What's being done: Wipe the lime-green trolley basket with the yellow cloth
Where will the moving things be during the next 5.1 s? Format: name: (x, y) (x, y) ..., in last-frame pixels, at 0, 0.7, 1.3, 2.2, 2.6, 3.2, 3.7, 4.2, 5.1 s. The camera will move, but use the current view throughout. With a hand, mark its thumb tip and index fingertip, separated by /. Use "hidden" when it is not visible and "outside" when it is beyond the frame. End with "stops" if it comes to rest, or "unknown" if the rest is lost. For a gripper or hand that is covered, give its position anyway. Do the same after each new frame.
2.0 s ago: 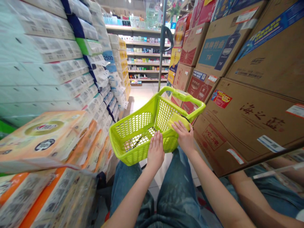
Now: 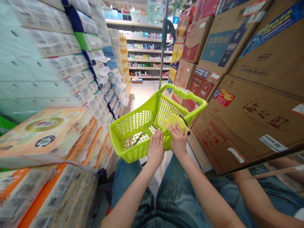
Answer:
yellow cloth: (177, 123) (181, 120) (189, 114) (182, 120) (170, 126) (170, 126) (189, 114) (171, 125) (187, 116)
right hand: (174, 137)/(167, 126) (179, 134)/(171, 123) (189, 127)/(182, 117) (180, 133)/(173, 122) (173, 138)/(163, 129) (168, 141)/(160, 130) (190, 126)/(183, 116) (174, 137)/(165, 128) (187, 129)/(179, 119)

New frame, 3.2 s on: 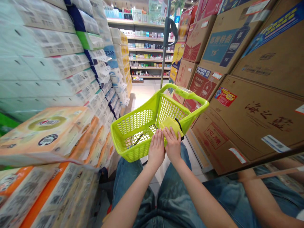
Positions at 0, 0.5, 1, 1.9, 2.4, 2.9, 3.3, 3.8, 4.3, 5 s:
yellow cloth: (171, 126) (191, 114) (173, 124) (189, 116) (171, 126) (187, 118) (174, 124) (172, 126) (189, 115) (184, 119)
right hand: (169, 141)/(162, 130) (192, 126)/(185, 116) (176, 136)/(166, 127) (189, 129)/(181, 119) (171, 140)/(162, 130) (184, 131)/(177, 120) (178, 137)/(167, 127) (172, 140)/(163, 128) (189, 128)/(181, 117) (185, 133)/(176, 122)

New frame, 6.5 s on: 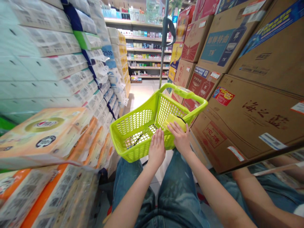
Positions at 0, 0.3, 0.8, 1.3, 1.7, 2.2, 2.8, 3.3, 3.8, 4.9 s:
yellow cloth: (174, 123) (188, 115) (184, 117) (172, 126) (184, 120) (187, 127) (177, 130) (208, 115) (213, 112) (190, 124)
right hand: (177, 134)/(167, 125) (186, 128)/(179, 117) (185, 129)/(176, 119) (170, 139)/(161, 130) (182, 134)/(174, 123) (187, 140)/(177, 131) (176, 144)/(168, 135) (203, 127)/(198, 114) (210, 126)/(204, 113) (188, 140)/(181, 127)

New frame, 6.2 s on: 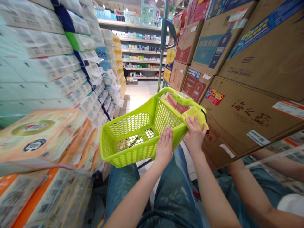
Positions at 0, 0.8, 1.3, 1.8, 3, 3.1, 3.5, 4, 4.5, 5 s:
yellow cloth: (195, 117) (189, 119) (206, 110) (183, 123) (188, 121) (181, 125) (203, 111) (193, 117) (181, 124) (203, 110)
right hand: (189, 131)/(184, 117) (183, 134)/(176, 121) (202, 124)/(200, 111) (184, 138)/(175, 127) (184, 137)/(176, 124) (179, 140)/(171, 129) (200, 125)/(196, 111) (193, 131)/(185, 120) (178, 139)/(170, 128) (200, 122)/(193, 113)

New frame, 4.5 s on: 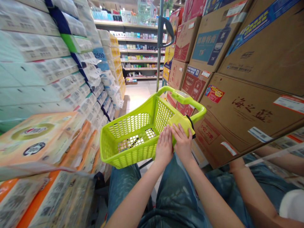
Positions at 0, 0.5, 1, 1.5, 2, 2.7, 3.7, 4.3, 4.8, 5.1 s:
lime-green shopping trolley: (146, 128) (147, 128) (149, 125) (149, 117) (149, 112) (143, 114) (134, 118) (131, 117) stops
yellow cloth: (181, 124) (203, 108) (199, 105) (190, 101) (183, 100) (177, 104) (174, 108) (151, 116) (161, 112) (162, 112)
left hand: (171, 145)/(171, 129) (170, 146)/(172, 128) (172, 141)/(171, 124) (161, 131)/(162, 116) (154, 124)/(154, 110) (146, 129)/(145, 113) (146, 131)/(144, 118) (143, 133)/(142, 118) stops
right hand: (179, 139)/(169, 128) (200, 121)/(193, 112) (196, 114)/(189, 108) (186, 108)/(180, 104) (179, 109)/(173, 102) (172, 114)/(165, 106) (174, 122)/(164, 111) (150, 129)/(141, 120) (155, 124)/(148, 115) (165, 124)/(153, 116)

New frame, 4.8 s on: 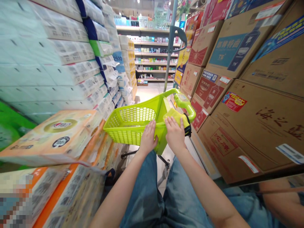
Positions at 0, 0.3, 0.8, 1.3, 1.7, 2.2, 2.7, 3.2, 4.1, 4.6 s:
yellow cloth: (176, 118) (177, 117) (170, 120) (191, 116) (192, 118) (193, 116) (194, 115) (195, 115) (176, 123) (190, 119)
left hand: (155, 136)/(156, 121) (155, 136)/(156, 122) (155, 135)/(156, 122) (167, 135)/(170, 119) (167, 134)/(169, 119) (167, 134)/(169, 119) (167, 134)/(168, 119) (167, 134)/(168, 119) (166, 135)/(167, 120) (165, 134)/(166, 120)
right hand: (169, 130)/(162, 119) (179, 131)/(168, 121) (170, 134)/(161, 125) (187, 131)/(186, 119) (185, 131)/(184, 120) (186, 130)/(186, 118) (187, 130)/(188, 117) (189, 129)/(190, 116) (174, 135)/(169, 124) (183, 133)/(184, 120)

